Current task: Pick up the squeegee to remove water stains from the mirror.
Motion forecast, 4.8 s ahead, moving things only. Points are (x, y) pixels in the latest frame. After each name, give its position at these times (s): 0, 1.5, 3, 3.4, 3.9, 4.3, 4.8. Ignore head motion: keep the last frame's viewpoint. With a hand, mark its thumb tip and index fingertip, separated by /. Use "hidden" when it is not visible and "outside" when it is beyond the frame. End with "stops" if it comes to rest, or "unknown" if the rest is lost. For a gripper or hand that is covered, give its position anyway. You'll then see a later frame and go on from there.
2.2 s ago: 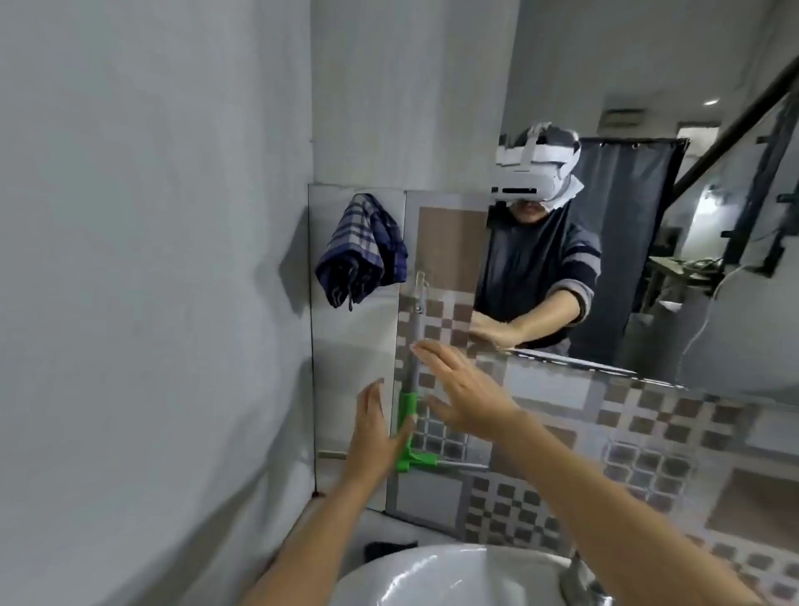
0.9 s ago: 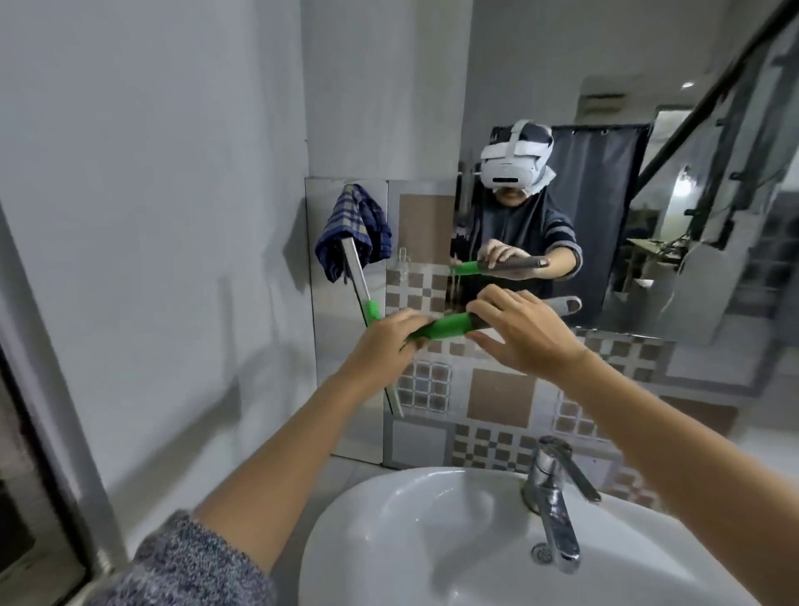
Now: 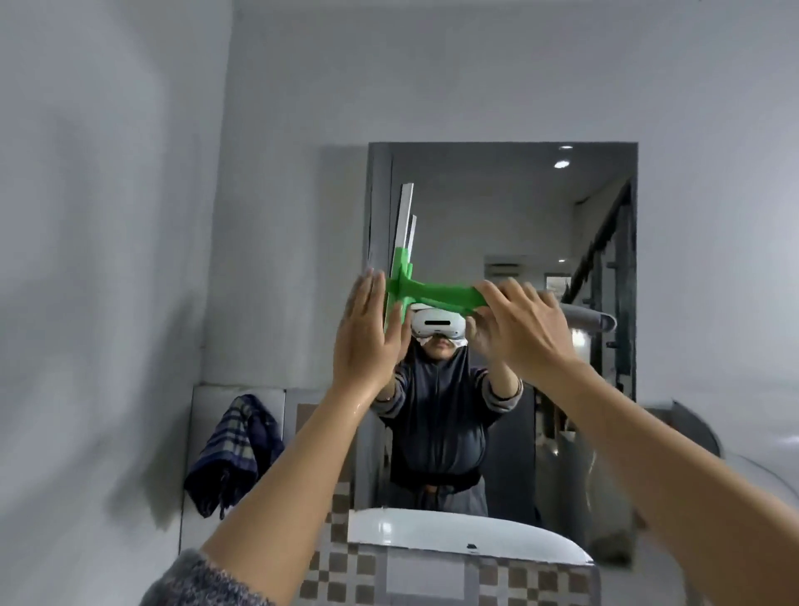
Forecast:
green and gray squeegee: (449, 297) (433, 225) (613, 270) (598, 302) (544, 308) (490, 312) (425, 322)
left hand: (402, 301)/(382, 271) (399, 374)/(369, 333) (399, 378)/(368, 337) (398, 383)/(369, 338) (392, 391)/(368, 341) (390, 392)/(367, 341) (380, 405)/(366, 354)
right hand: (481, 312)/(479, 285) (461, 224)/(448, 212) (650, 291)/(632, 278) (608, 326)/(607, 320) (531, 319)/(536, 333) (476, 318)/(480, 333) (410, 334)/(434, 337)

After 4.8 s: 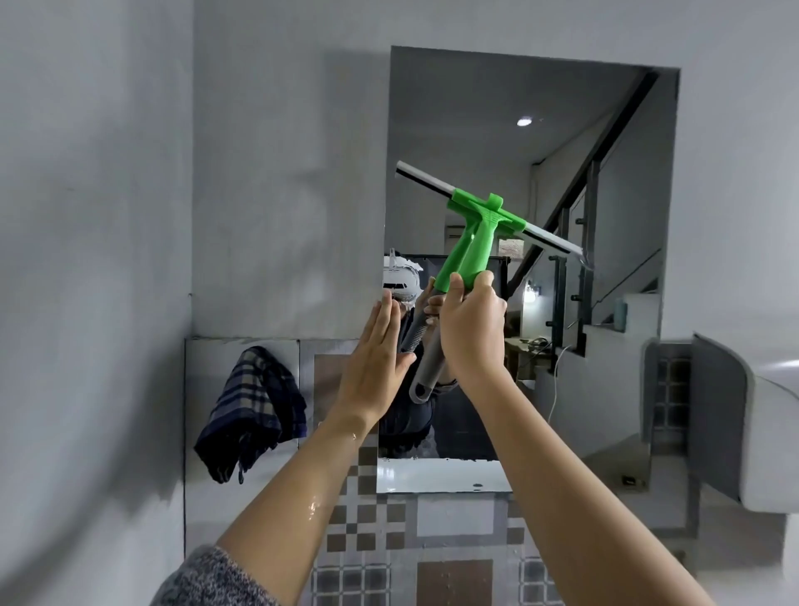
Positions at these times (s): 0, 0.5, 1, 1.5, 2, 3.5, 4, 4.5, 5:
green and gray squeegee: (476, 256) (477, 281) (498, 281) (584, 274) (640, 295) (582, 372) (504, 337) (475, 338) (491, 341)
left hand: (411, 351)/(395, 297) (411, 351)/(392, 301) (423, 364)/(393, 315) (427, 367)/(398, 315) (419, 368)/(391, 315) (415, 371)/(392, 316) (415, 375)/(392, 321) (416, 377)/(391, 324) (409, 408)/(392, 360)
right hand: (459, 269)/(477, 275) (471, 308)/(494, 289) (511, 305)/(524, 275) (610, 290)/(603, 265) (667, 314)/(659, 294) (567, 372)/(552, 388) (488, 338)/(486, 353) (459, 361)/(475, 368) (491, 366)/(512, 348)

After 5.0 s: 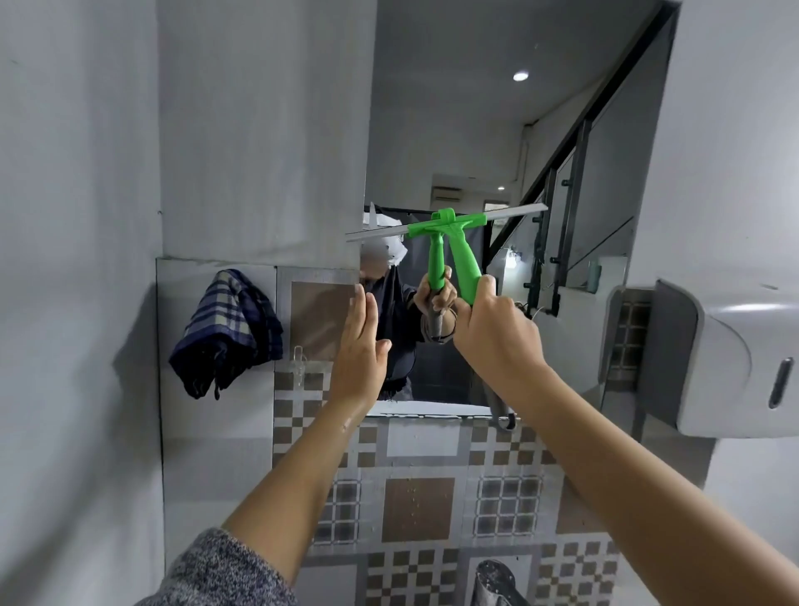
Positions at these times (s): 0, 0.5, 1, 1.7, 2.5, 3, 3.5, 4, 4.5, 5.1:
green and gray squeegee: (467, 270) (501, 266) (572, 299) (598, 363) (496, 338) (451, 314) (440, 290) (449, 302) (469, 300) (520, 316)
left hand: (385, 338)/(370, 290) (386, 341)/(371, 292) (385, 342)/(370, 292) (386, 343)/(371, 291) (387, 342)/(370, 292) (382, 348)/(368, 297) (379, 351)/(368, 296) (381, 350)/(368, 298) (378, 368)/(366, 322) (378, 370)/(365, 321)
right hand: (464, 292)/(486, 278) (516, 287)/(524, 262) (591, 323)/(593, 297) (595, 387)/(605, 382) (474, 338)/(469, 352) (426, 323)/(437, 336) (417, 297)/(428, 314) (441, 328)/(459, 330) (472, 326)/(489, 307) (538, 338)/(543, 309)

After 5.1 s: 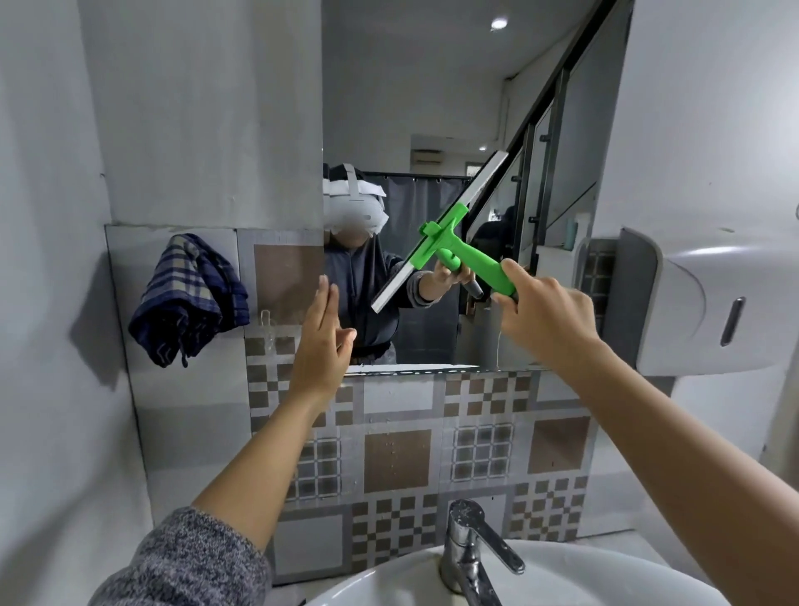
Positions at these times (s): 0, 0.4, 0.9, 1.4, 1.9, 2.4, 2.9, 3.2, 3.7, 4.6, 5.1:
green and gray squeegee: (484, 269) (554, 295) (562, 327) (560, 354) (527, 364) (457, 352) (422, 366) (405, 378) (410, 393) (526, 400) (553, 419)
left hand: (349, 331)/(333, 282) (355, 307)/(333, 261) (346, 268)/(324, 219) (341, 266)/(326, 218) (337, 264)/(324, 216) (334, 254)/(326, 204) (334, 255)/(325, 208) (333, 254)/(325, 207) (334, 265)/(322, 219) (342, 283)/(324, 245) (345, 285)/(324, 247)
right hand: (501, 289)/(506, 260) (565, 314)/(573, 289) (566, 349)/(581, 321) (560, 379)/(566, 368) (511, 375)/(507, 388) (431, 355)/(434, 366) (393, 378)/(404, 385) (382, 399)/(397, 398) (405, 418)/(422, 398) (533, 427)/(540, 397) (563, 445)/(570, 419)

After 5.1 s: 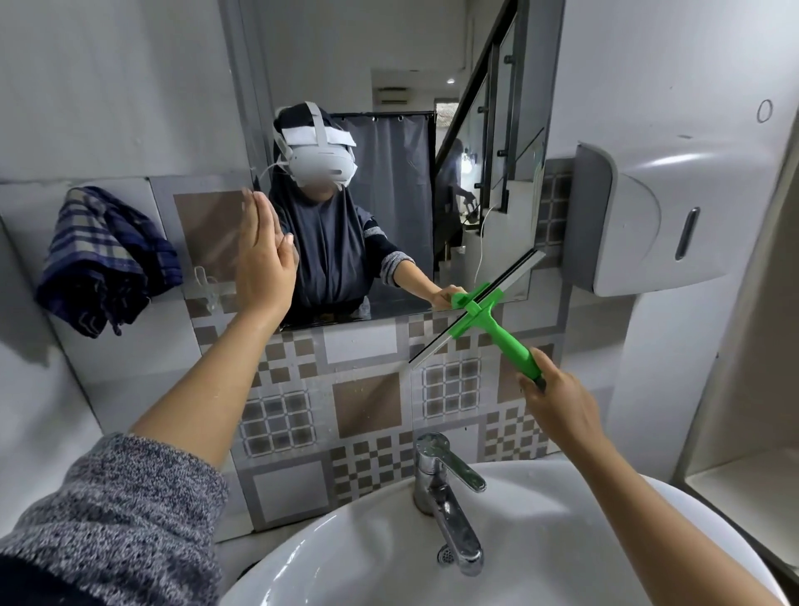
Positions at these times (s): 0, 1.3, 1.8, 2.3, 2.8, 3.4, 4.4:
green and gray squeegee: (513, 349) (501, 348) (325, 316) (231, 375) (219, 430) (221, 436) (234, 421)
left hand: (285, 231)/(253, 190) (465, 355)/(490, 316) (315, 347)/(300, 307) (230, 406)/(209, 365) (231, 464)/(200, 421) (238, 462)/(206, 423) (244, 442)/(221, 411)
right hand: (522, 372)/(529, 347) (520, 366)/(503, 325) (351, 311)/(382, 247) (224, 357)/(262, 285) (216, 427)/(226, 354) (217, 428)/(218, 358) (229, 413)/(230, 355)

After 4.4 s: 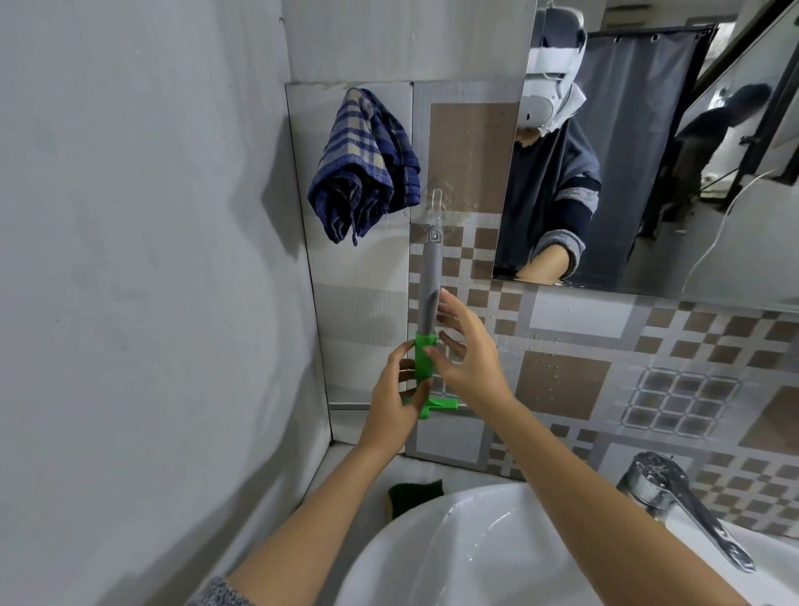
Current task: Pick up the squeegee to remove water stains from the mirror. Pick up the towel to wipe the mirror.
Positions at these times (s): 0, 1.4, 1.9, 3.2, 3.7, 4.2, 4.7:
blue plaid towel: (363, 165) (349, 143) (381, 153) (767, 250) outside outside outside
left hand: (432, 379)/(417, 342) (327, 133)/(298, 86) (359, 95)/(341, 59) (743, 185)/(764, 110) outside outside outside
right hand: (427, 347)/(440, 290) (369, 70)/(346, 57) (412, 31)/(383, 10) outside outside outside outside

